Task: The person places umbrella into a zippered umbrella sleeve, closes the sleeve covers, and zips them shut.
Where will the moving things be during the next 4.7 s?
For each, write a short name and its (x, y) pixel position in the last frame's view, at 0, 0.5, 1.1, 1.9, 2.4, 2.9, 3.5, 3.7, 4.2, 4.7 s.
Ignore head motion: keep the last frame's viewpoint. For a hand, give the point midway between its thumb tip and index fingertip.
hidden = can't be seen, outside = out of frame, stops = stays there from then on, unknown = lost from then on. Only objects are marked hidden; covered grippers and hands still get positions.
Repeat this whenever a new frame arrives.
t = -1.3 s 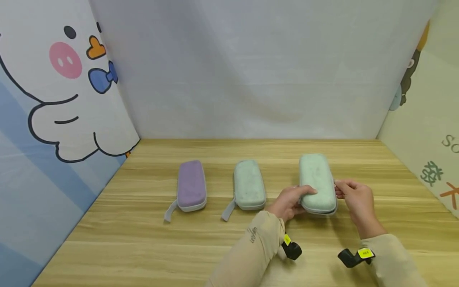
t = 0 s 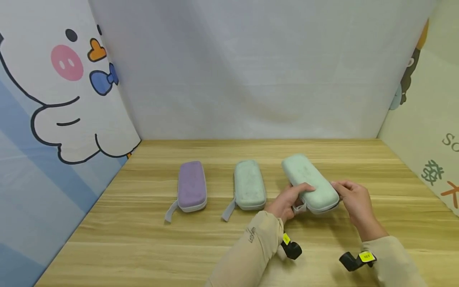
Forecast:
mint green zippered umbrella case: (311, 183) (305, 181) (301, 178) (300, 179) (296, 178) (294, 176) (293, 175) (294, 175) (292, 175) (309, 185)
left hand: (303, 182) (299, 180) (292, 176) (292, 175) (289, 175) (282, 173) (281, 173) (282, 173) (279, 172) (292, 174)
right hand: (321, 180) (323, 183) (326, 183) (329, 181) (324, 183) (323, 182) (321, 185) (321, 185) (313, 190) (329, 186)

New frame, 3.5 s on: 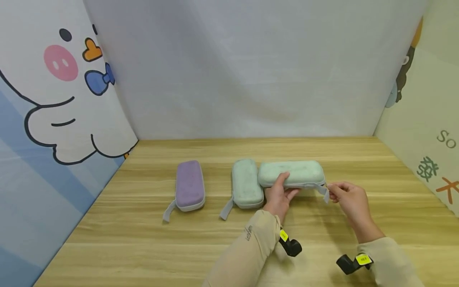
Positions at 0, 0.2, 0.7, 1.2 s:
mint green zippered umbrella case: (291, 174) (291, 174) (290, 173) (307, 183)
left hand: (279, 172) (280, 171) (277, 171) (290, 172)
right hand: (319, 183) (318, 183) (311, 188) (327, 184)

